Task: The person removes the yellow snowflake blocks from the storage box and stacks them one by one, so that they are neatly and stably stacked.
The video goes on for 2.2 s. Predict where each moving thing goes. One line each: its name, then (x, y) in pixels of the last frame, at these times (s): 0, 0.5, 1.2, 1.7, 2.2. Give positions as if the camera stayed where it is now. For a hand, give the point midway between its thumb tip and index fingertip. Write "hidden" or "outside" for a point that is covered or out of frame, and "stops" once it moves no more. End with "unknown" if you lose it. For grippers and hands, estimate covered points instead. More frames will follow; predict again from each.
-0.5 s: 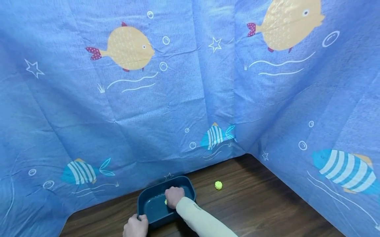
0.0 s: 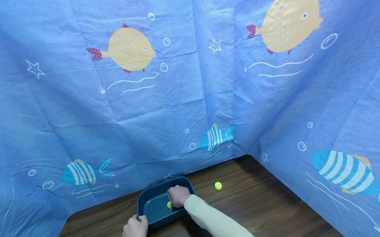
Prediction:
yellow snowflake block: (170, 205) (197, 177) (218, 182) stops
right hand: (172, 204) (198, 177) (220, 182) stops

